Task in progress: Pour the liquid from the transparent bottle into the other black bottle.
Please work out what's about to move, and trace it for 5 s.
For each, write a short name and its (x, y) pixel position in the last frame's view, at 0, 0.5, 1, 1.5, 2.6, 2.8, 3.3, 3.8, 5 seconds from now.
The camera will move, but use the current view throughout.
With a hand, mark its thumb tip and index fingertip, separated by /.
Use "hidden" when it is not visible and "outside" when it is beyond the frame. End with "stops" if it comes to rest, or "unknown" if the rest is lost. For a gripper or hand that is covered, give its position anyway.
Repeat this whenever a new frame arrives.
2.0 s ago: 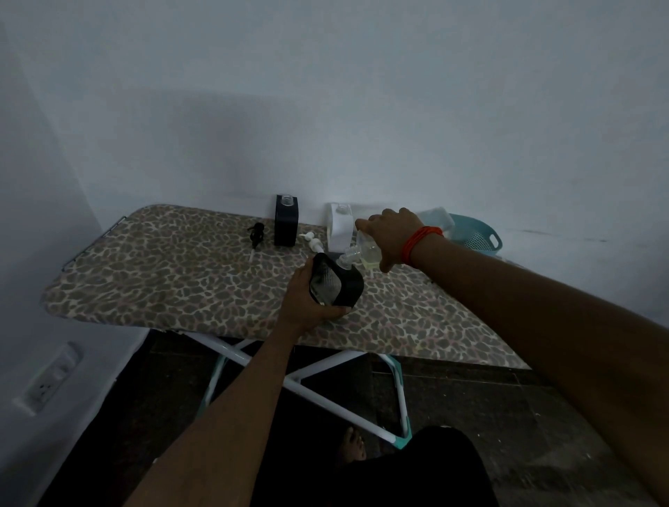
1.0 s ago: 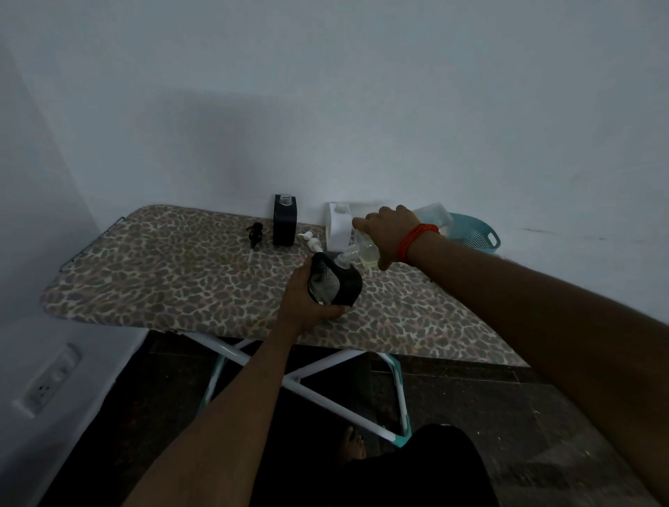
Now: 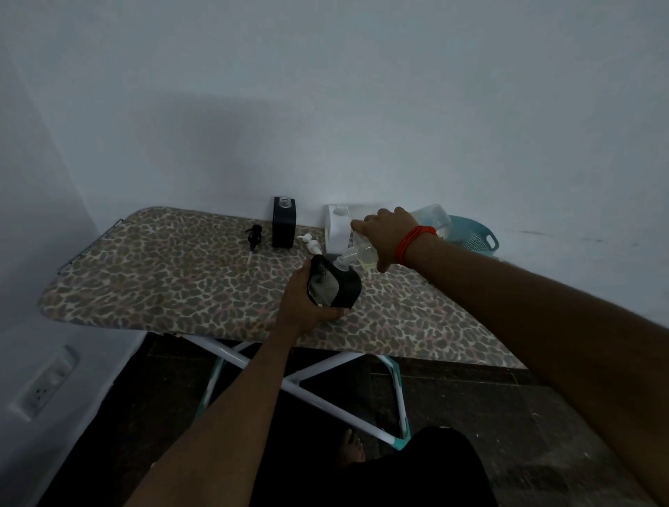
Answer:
transparent dish soap bottle: (394, 235) (395, 235) (395, 234) (395, 233) (394, 227) (394, 227) (394, 226) (393, 223) (391, 212)
right hand: (382, 271)/(359, 226) (383, 270)/(360, 225) (383, 271)/(360, 225) (384, 270)/(360, 226) (385, 266)/(358, 225) (385, 266)/(358, 226) (385, 265)/(357, 224) (384, 263)/(355, 224) (370, 236)/(348, 222)

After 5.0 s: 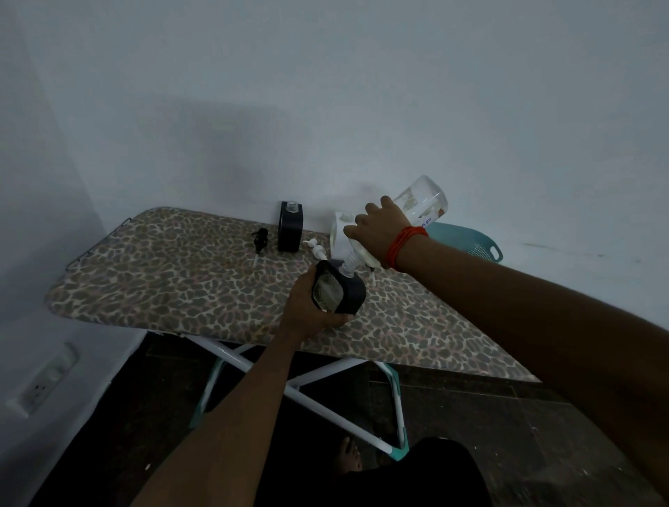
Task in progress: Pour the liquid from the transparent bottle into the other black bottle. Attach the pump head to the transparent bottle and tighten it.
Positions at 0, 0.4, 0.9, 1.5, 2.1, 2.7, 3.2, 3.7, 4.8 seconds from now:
transparent dish soap bottle: (398, 221) (396, 218) (393, 209) (384, 210) (380, 211) (386, 205) (386, 210) (402, 240) (464, 289)
left hand: (350, 316)/(337, 264) (350, 315)/(333, 264) (350, 315)/(326, 266) (349, 318)/(320, 266) (349, 317)/(319, 265) (347, 316)/(321, 265) (348, 316)/(325, 264) (346, 315)/(320, 266) (352, 317)/(317, 268)
right hand: (377, 243)/(356, 228) (370, 235)/(351, 228) (369, 225)/(351, 222) (357, 231)/(341, 229) (355, 233)/(342, 232) (358, 225)/(344, 223) (358, 231)/(343, 225) (371, 267)/(368, 225) (445, 294)/(487, 273)

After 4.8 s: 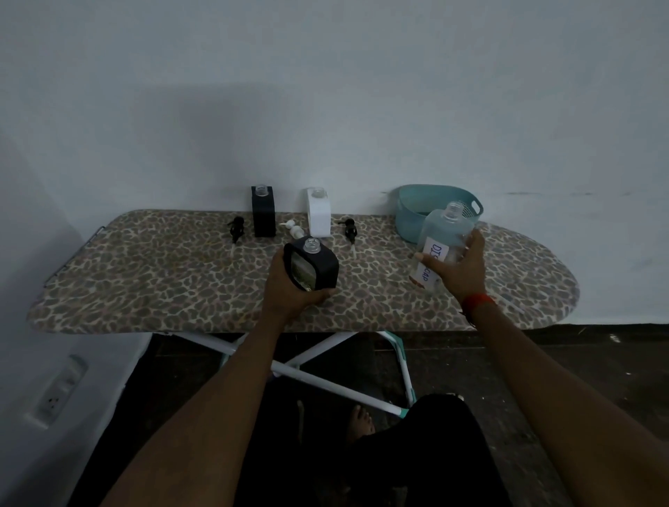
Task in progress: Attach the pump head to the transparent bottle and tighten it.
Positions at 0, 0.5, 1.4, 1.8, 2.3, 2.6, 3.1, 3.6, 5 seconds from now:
transparent dish soap bottle: (440, 248) (442, 244) (442, 244) (442, 244) (442, 244) (442, 244) (437, 243) (346, 250) (341, 245)
black square bottle with clear window: (310, 264) (311, 265) (365, 202) (374, 214) (382, 213) stops
black pump head with long tube: hidden (469, 272) (469, 272) (469, 272) (469, 272) (469, 272) (469, 272) (439, 258) (357, 117)
left hand: (331, 292)/(292, 249) (330, 293)/(293, 249) (334, 294)/(315, 266) (336, 294)/(314, 266) (335, 293)/(314, 266) (393, 275)/(361, 247) (455, 257)/(429, 226) (362, 266)/(332, 232) (362, 266)/(333, 239)
right hand: (421, 256)/(463, 229) (332, 277)/(350, 244) (360, 194)/(376, 196) (369, 202)/(385, 208) (350, 221)/(371, 200) (451, 283)/(464, 269) (478, 270)/(493, 254) (432, 255)/(431, 254) (348, 128)/(357, 118)

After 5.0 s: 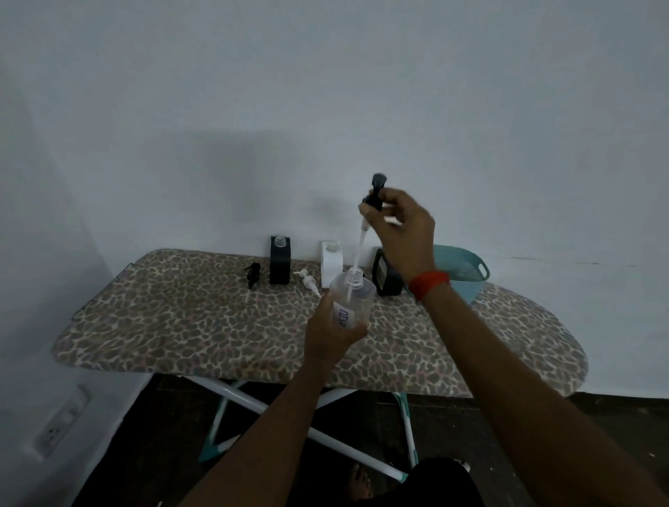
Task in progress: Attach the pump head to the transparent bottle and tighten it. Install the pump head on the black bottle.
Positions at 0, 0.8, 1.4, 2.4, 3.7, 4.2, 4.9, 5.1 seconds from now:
transparent dish soap bottle: (350, 304) (347, 301) (371, 313) (359, 301) (331, 292) (318, 295) (217, 293) (218, 293)
black pump head with long tube: (372, 204) (361, 258) (387, 226) (367, 208) (354, 234) (339, 240) (210, 251) (210, 250)
left hand: (369, 326)/(343, 296) (366, 320)/(340, 288) (403, 327)/(364, 280) (383, 306)/(341, 271) (362, 316)/(316, 265) (343, 328)/(296, 301) (243, 313)/(207, 302) (244, 318)/(210, 310)
right hand: (364, 208)/(372, 199) (350, 267)/(362, 262) (391, 244)/(392, 216) (377, 221)/(363, 193) (334, 249)/(335, 231) (319, 258)/(327, 219) (347, 353)/(346, 347) (347, 354)/(346, 348)

